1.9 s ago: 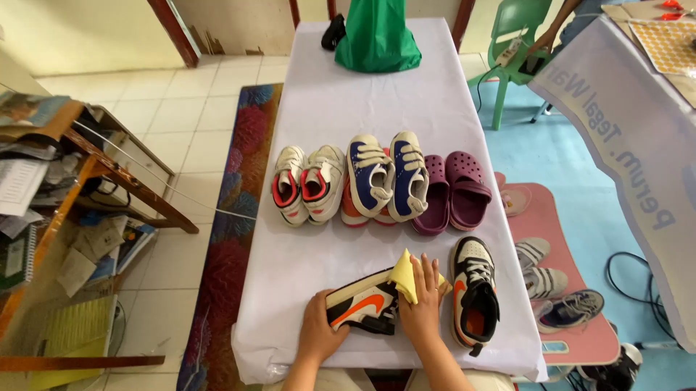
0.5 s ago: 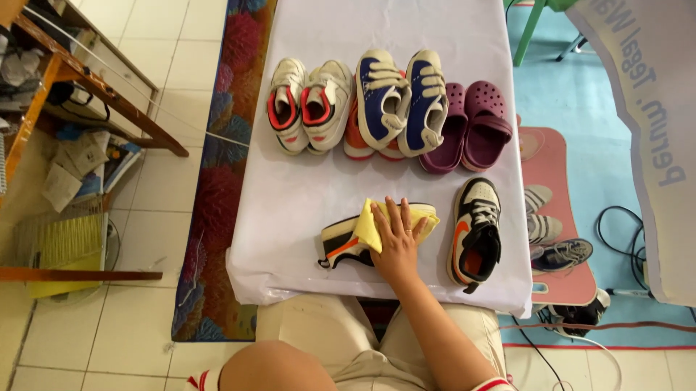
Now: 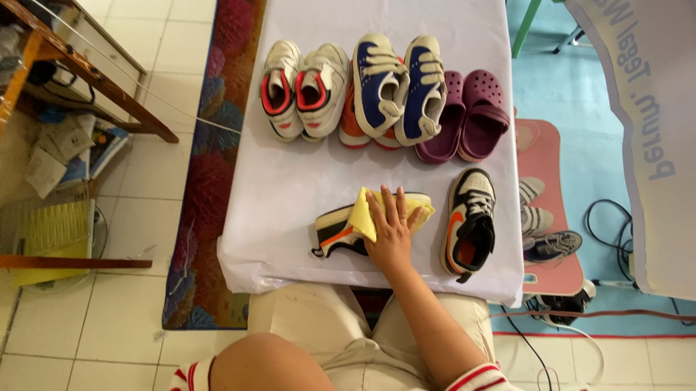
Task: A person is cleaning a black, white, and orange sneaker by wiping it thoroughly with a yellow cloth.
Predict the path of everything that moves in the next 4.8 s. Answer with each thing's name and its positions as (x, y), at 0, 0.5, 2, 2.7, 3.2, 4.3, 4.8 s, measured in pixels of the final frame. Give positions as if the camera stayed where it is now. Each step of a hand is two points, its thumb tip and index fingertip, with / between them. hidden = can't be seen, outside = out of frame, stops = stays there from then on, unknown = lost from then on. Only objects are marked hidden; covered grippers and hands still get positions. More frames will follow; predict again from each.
yellow cloth: (382, 213) (383, 216) (339, 232) (384, 207) (345, 229) (328, 231) (382, 211)
right hand: (368, 231)/(368, 197) (367, 232)/(368, 198) (317, 251)/(316, 216) (362, 228)/(364, 186) (325, 252)/(324, 211) (309, 252)/(307, 215) (367, 230)/(375, 192)

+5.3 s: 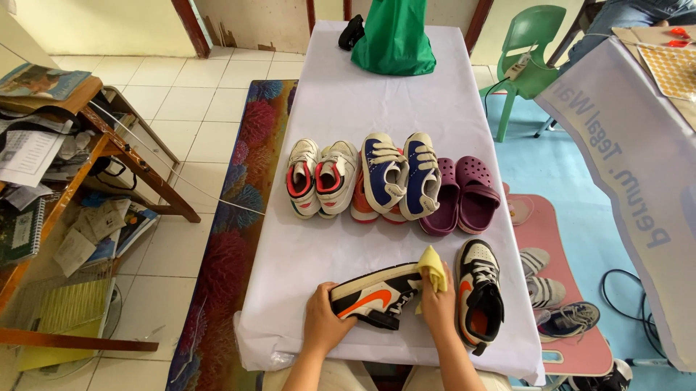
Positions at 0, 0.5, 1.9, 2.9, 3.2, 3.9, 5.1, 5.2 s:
yellow cloth: (432, 269) (362, 298) (422, 271) (405, 277) (421, 267) (360, 298) (407, 269) (401, 272)
right hand: (426, 272)/(438, 260) (346, 321)/(343, 279) (411, 282)/(428, 256) (392, 293)/(400, 256) (414, 275)/(422, 251) (342, 317)/(338, 283) (391, 280)/(398, 253) (380, 286)/(387, 255)

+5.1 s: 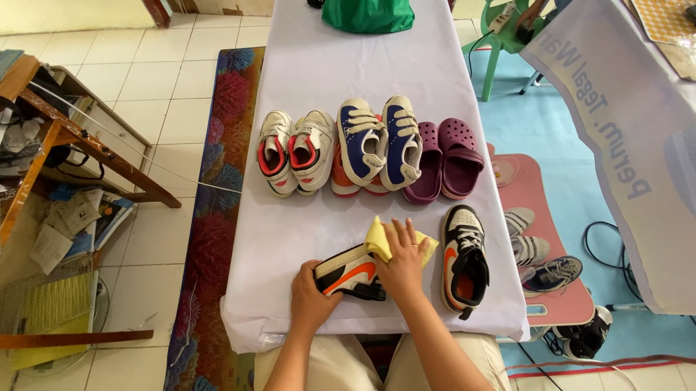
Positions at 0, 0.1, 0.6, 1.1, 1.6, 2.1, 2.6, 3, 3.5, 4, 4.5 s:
yellow cloth: (391, 240) (386, 244) (363, 259) (364, 258) (364, 258) (365, 258) (365, 259) (365, 259) (398, 237) (375, 251) (344, 281)
right hand: (375, 253)/(381, 225) (365, 260)/(370, 228) (349, 278)/(345, 246) (348, 278)/(345, 245) (348, 278)/(345, 244) (349, 278)/(345, 244) (348, 279)/(346, 245) (349, 279)/(346, 245) (388, 249)/(395, 223) (355, 273)/(355, 235) (342, 304)/(318, 279)

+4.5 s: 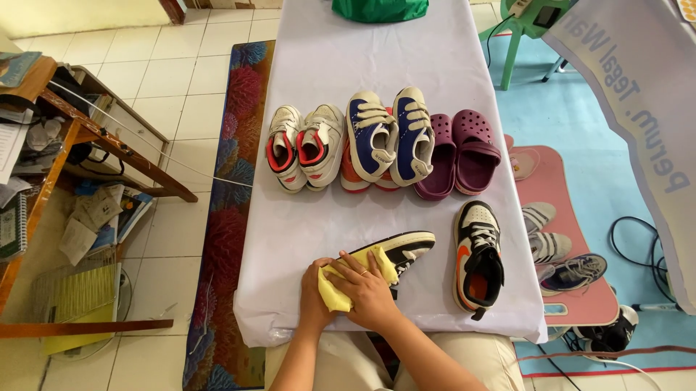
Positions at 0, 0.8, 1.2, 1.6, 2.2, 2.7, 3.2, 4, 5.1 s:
yellow cloth: (352, 278) (358, 275) (395, 242) (413, 228) (421, 227) (405, 233) (353, 272) (357, 269) (394, 243)
right hand: (350, 301)/(326, 276) (349, 292)/(335, 261) (381, 262)/(387, 226) (405, 233)/(412, 223) (414, 228)/(417, 229) (392, 242)/(401, 222) (340, 289)/(327, 265) (351, 288)/(334, 257) (379, 263)/(379, 230)

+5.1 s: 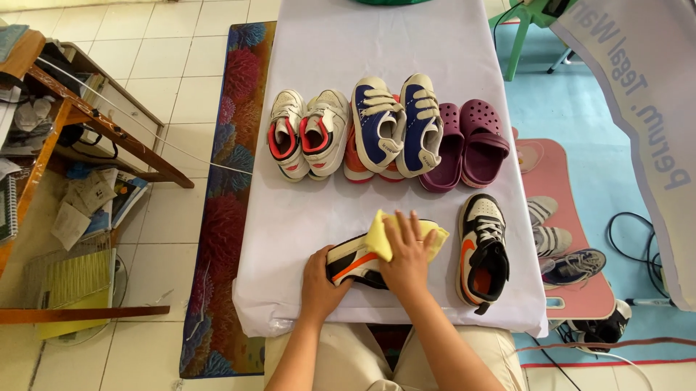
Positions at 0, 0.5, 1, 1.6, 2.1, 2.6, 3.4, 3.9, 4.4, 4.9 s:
yellow cloth: (397, 236) (352, 268) (393, 241) (431, 225) (356, 265) (390, 243) (396, 239) (354, 268) (383, 248) (416, 231)
right hand: (381, 255)/(382, 222) (340, 290)/(323, 259) (379, 258)/(380, 224) (423, 229)/(433, 215) (341, 288)/(328, 254) (382, 262)/(377, 226) (374, 259)/(375, 226) (336, 294)/(328, 258) (369, 266)/(360, 233) (409, 241)/(414, 215)

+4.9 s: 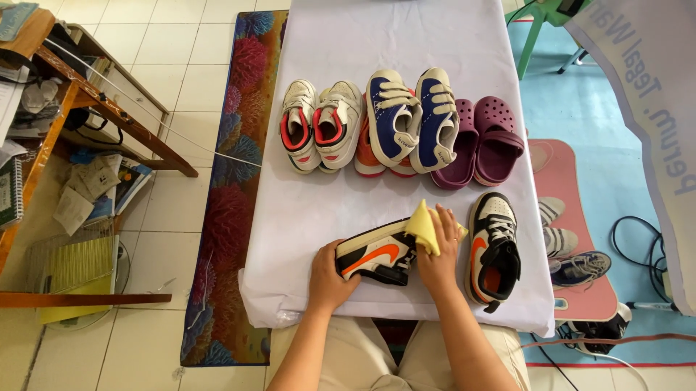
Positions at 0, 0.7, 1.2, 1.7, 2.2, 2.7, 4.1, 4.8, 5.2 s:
yellow cloth: (427, 227) (406, 235) (363, 261) (364, 262) (365, 261) (379, 252) (380, 248) (439, 226) (373, 248)
right hand: (420, 237)/(427, 211) (382, 256)/(386, 221) (352, 282)/(337, 252) (353, 281)/(338, 252) (343, 280)/(337, 253) (361, 272)/(355, 237) (360, 269)/(355, 234) (430, 231)/(441, 213) (357, 273)/(346, 242)

